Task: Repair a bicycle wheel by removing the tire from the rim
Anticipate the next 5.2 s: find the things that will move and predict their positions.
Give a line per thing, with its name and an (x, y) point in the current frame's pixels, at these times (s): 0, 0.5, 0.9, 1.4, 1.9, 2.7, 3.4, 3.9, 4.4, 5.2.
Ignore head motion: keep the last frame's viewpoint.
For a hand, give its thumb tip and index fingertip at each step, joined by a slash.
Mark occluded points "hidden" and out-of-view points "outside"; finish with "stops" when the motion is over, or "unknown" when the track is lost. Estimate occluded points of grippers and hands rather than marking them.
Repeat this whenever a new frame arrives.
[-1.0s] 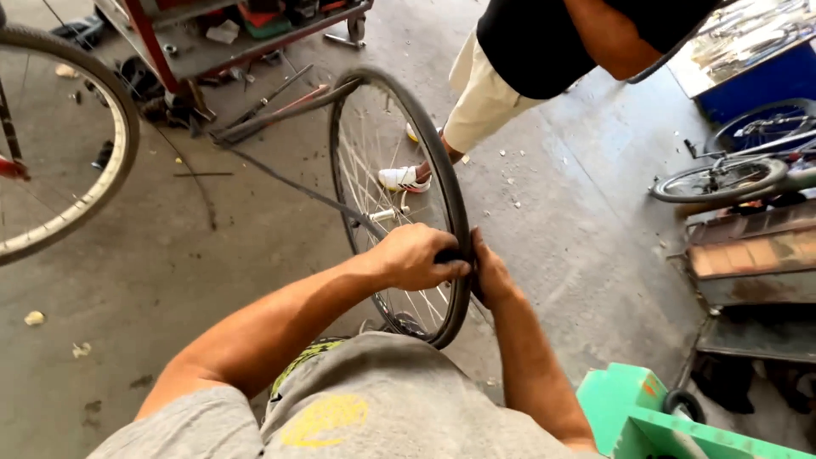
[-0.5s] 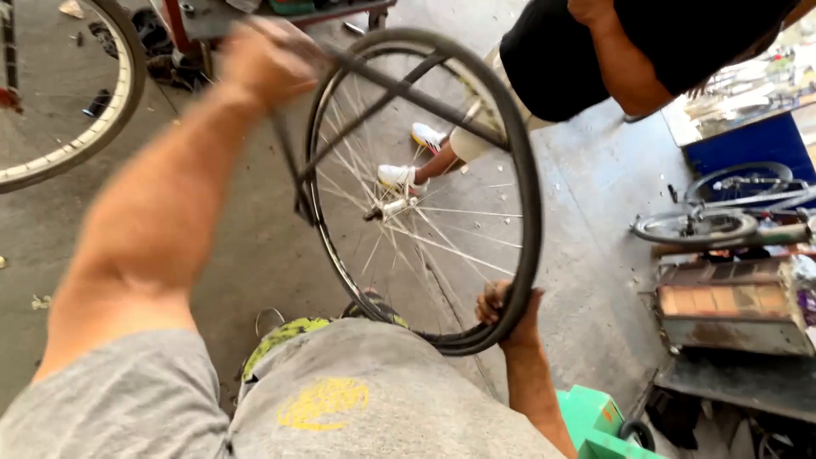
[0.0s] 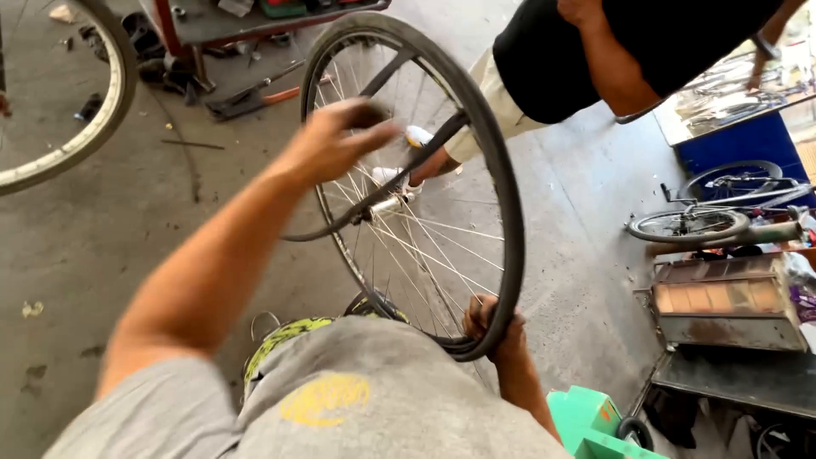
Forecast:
spoked bicycle wheel rim: (402, 198) (419, 184) (453, 239) (516, 283) (582, 316) (465, 296) (449, 285) (528, 300) (473, 269) (556, 316)
black bicycle tire: (414, 186) (428, 179) (450, 225) (515, 260) (582, 276) (454, 257) (431, 251) (379, 237) (470, 131) (590, 252)
black rubber inner tube: (370, 198) (373, 222) (446, 191) (521, 247) (645, 342) (580, 309) (533, 284) (533, 233) (533, 186) (616, 287)
left hand: (400, 136)/(376, 128) (488, 146)/(460, 131) (436, 326)/(409, 305) (483, 243)/(456, 245) (625, 197)/(576, 185) (475, 103)/(428, 141) (381, 123)/(354, 140) (368, 113)/(364, 120) (476, 71)/(407, 106) (624, 288)/(546, 243)
right hand: (528, 317)/(485, 329) (407, 300)/(412, 289) (465, 217)/(437, 227) (570, 211)/(584, 194) (661, 200)/(645, 212) (499, 147)/(487, 94) (465, 210)/(472, 108) (532, 166)/(507, 151) (446, 308)/(448, 301) (532, 294)/(561, 225)

